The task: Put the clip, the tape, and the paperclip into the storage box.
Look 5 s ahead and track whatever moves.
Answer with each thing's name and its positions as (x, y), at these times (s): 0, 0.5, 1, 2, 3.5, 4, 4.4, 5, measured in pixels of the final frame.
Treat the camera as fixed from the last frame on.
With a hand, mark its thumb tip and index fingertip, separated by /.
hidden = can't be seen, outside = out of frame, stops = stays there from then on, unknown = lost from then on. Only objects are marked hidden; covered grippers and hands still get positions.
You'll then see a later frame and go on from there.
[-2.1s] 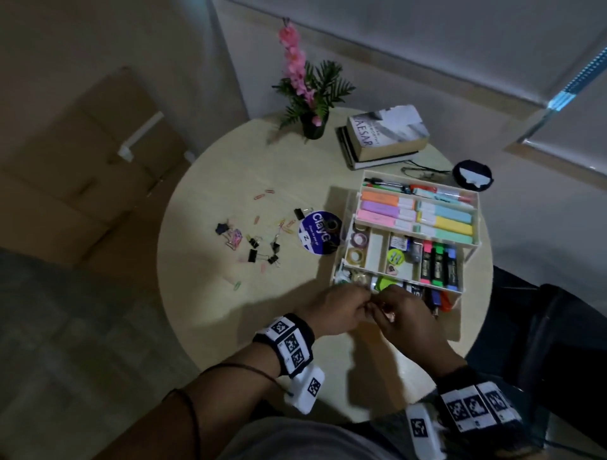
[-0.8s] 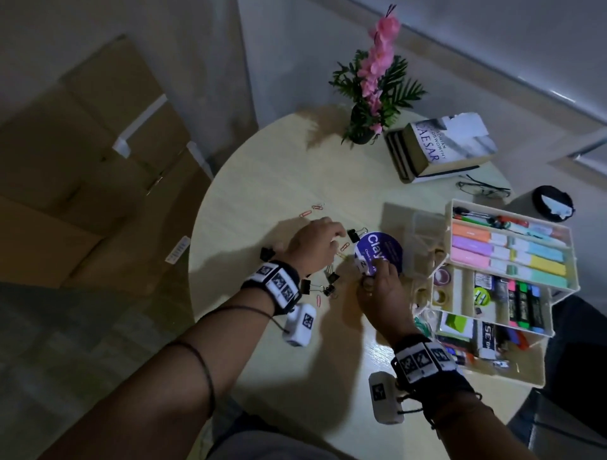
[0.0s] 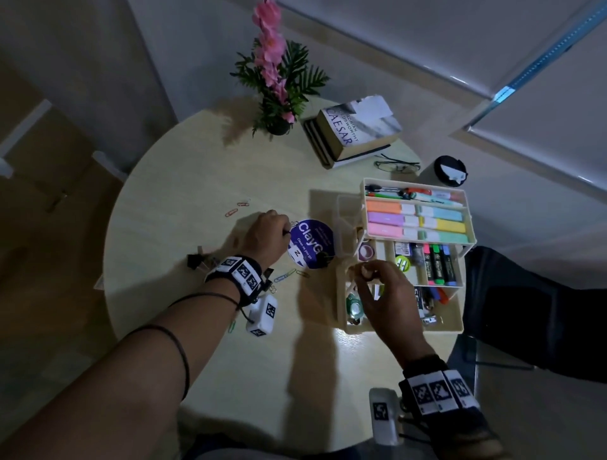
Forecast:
black binder clip: (286, 230) (321, 261) (416, 307) (424, 305) (361, 330) hidden hidden hidden
black binder clip: (267, 284) (267, 284) (267, 284) (267, 284) (267, 284) (267, 284) (272, 300) hidden
left hand: (286, 234)/(288, 233) (322, 271)/(323, 259) (425, 316)/(421, 309) (434, 306)/(431, 307) (352, 323)/(357, 321) (204, 306)/(211, 289) (188, 276)/(200, 247) (191, 275)/(192, 263)
right hand: (359, 280)/(363, 275) (369, 285)/(375, 268) (463, 318)/(467, 317) (456, 346)/(454, 343) (379, 336)/(373, 334) (270, 305)/(255, 279) (273, 298)/(269, 294) (264, 260)/(275, 270)

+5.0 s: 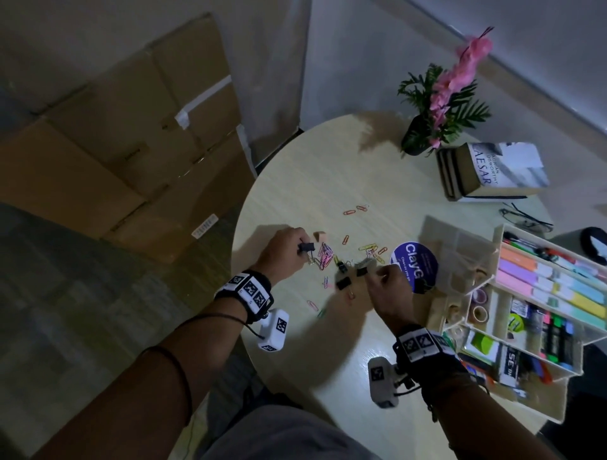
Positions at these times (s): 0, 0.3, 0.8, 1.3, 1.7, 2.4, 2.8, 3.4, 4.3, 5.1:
black binder clip: (306, 248) (304, 253) (307, 264) (307, 267) (334, 283) (466, 364) hidden hidden hidden hidden
black binder clip: (361, 271) (372, 270) (389, 292) (430, 348) (462, 359) (481, 362) (478, 356) hidden hidden hidden
black binder clip: (343, 283) (343, 283) (343, 283) (343, 283) (343, 283) (343, 283) (343, 283) (343, 283) (341, 276) (363, 287)
small black binder clip: (342, 267) (342, 267) (342, 267) (342, 267) (342, 267) (342, 267) (342, 267) (342, 267) hidden (363, 279)
small wooden star: (320, 236) (320, 236) (320, 236) (320, 236) (320, 236) (320, 236) (320, 236) (320, 236) (320, 236) (338, 249)
left hand: (303, 255)/(308, 245) (298, 248)/(306, 246) (312, 275)/(314, 253) (311, 281)/(311, 275) (343, 297)/(342, 286) (474, 386)/(470, 373) (464, 368)/(470, 373) (319, 300)/(324, 276) (297, 299)/(294, 270) (305, 243)/(327, 235)
right hand: (372, 265)/(375, 278) (364, 264)/(370, 277) (379, 287)/(383, 297) (420, 348)/(419, 347) (465, 366)/(457, 362) (490, 375)/(479, 359) (479, 366)/(475, 355) (434, 360)/(430, 355) (343, 281)/(338, 266) (356, 292)/(359, 281)

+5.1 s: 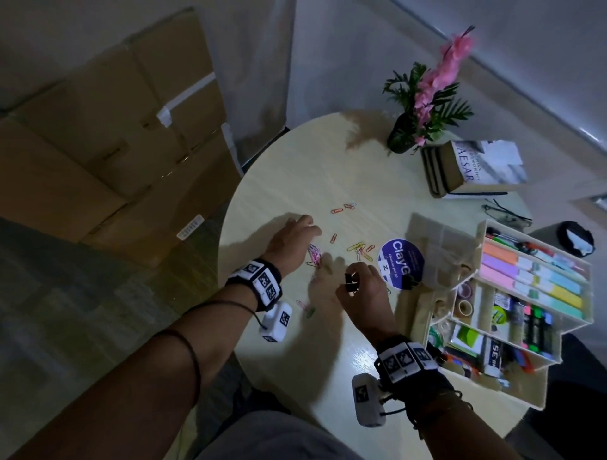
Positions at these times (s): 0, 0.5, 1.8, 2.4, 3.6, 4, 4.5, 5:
black binder clip: (352, 285) (433, 335) hidden hidden hidden hidden hidden hidden
small wooden star: (326, 248) (339, 257) (525, 338) (509, 332) stops
left hand: (293, 242)/(315, 234) (341, 262)/(343, 256) (534, 340)/(521, 337) (520, 337)/(516, 325) (330, 327)/(313, 273) (336, 291)/(324, 247) (370, 244)/(367, 212) (357, 302)/(371, 273)
right hand: (345, 290)/(348, 279) (417, 336)/(422, 329) (495, 405)/(484, 392) (497, 411)/(488, 406) (366, 288)/(392, 267) (382, 309)/(386, 277) (374, 305)/(376, 295) (384, 311)/(384, 298)

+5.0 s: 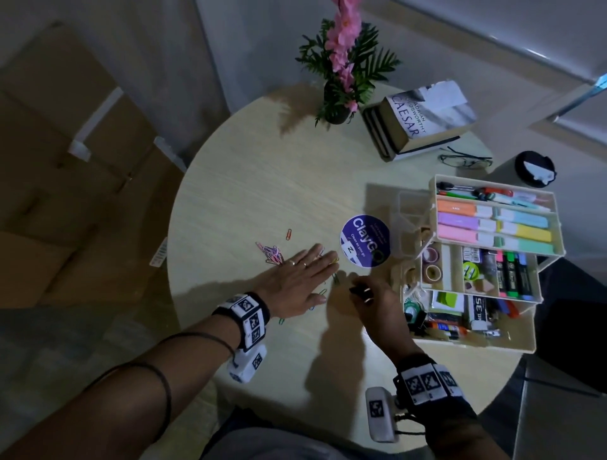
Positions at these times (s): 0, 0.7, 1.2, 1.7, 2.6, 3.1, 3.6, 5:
bunch of colored paperclips: (272, 254) (272, 254) (272, 254) (272, 254) (308, 274) (297, 283) (298, 280) (408, 275)
left hand: (326, 295)/(335, 260) (375, 325)/(377, 294) (400, 345)/(412, 312) (318, 319)/(316, 292) (302, 279)/(301, 246) (282, 289)/(295, 273) (285, 282)/(289, 283) (425, 287)/(426, 285)
right hand: (356, 296)/(353, 283) (450, 310)/(448, 303) (428, 330)/(419, 325) (377, 305)/(371, 306) (313, 296)/(318, 279) (310, 308)/(303, 286) (320, 293)/(316, 286) (475, 279)/(468, 284)

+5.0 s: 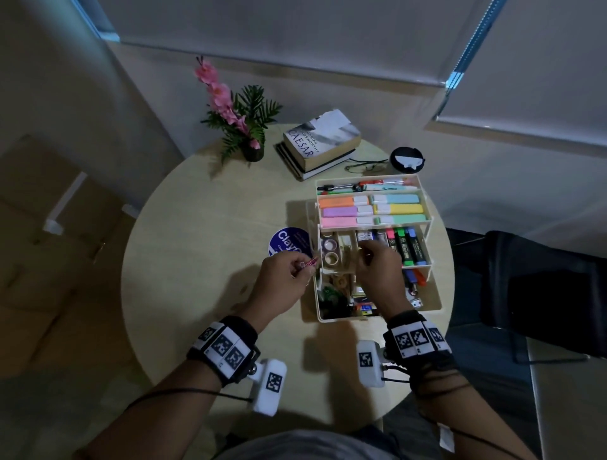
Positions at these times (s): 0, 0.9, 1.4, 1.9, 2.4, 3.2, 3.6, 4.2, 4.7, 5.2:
bunch of colored paperclips: (305, 264) (348, 245) stops
left hand: (311, 268)/(312, 266) (356, 247)/(351, 244) (231, 327)/(228, 297) (223, 336)/(221, 305) (226, 320)/(233, 312) (223, 329)/(218, 329) (231, 330)/(227, 334) (234, 321)/(226, 332) (328, 267)/(321, 282) (354, 254)/(346, 270)
right hand: (359, 254)/(355, 260) (380, 263)/(373, 263) (302, 302)/(298, 304) (268, 311)/(262, 308) (250, 306)/(245, 298) (248, 302)/(252, 305) (268, 310)/(266, 309) (280, 316)/(275, 311) (348, 261)/(350, 252) (372, 270)/(367, 264)

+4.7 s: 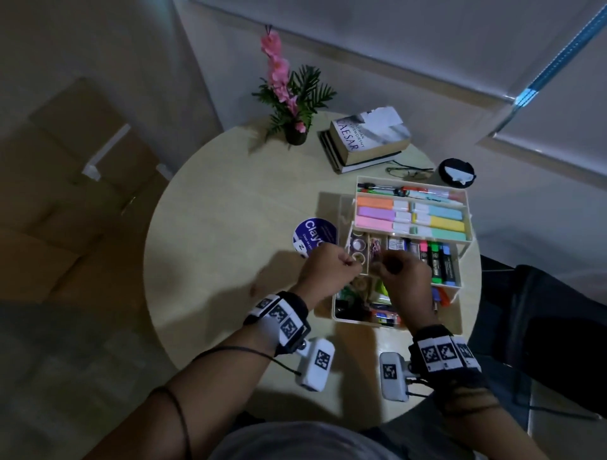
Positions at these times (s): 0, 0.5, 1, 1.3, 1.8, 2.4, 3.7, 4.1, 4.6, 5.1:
red paperclip: (252, 287) (252, 287) (252, 287) (252, 286) hidden hidden (267, 282) hidden hidden hidden
red paperclip: (261, 270) (261, 270) (261, 270) (261, 270) hidden hidden (291, 291) (318, 287) (355, 282) hidden
left hand: (354, 267)/(345, 280) (382, 258)/(371, 273) (268, 295)/(262, 279) (256, 287)/(248, 289) (242, 294)/(245, 287) (242, 293)/(241, 296) (273, 290)/(272, 282) (273, 288)/(276, 281) (272, 290)/(273, 282) (377, 255)/(374, 254)
right hand: (375, 265)/(379, 255) (398, 279)/(394, 271) (336, 306)/(334, 308) (281, 303)/(283, 295) (266, 281)/(260, 279) (268, 280)/(268, 277) (293, 289)/(281, 291) (308, 320)/(304, 315) (361, 287)/(358, 284) (381, 262)/(381, 257)

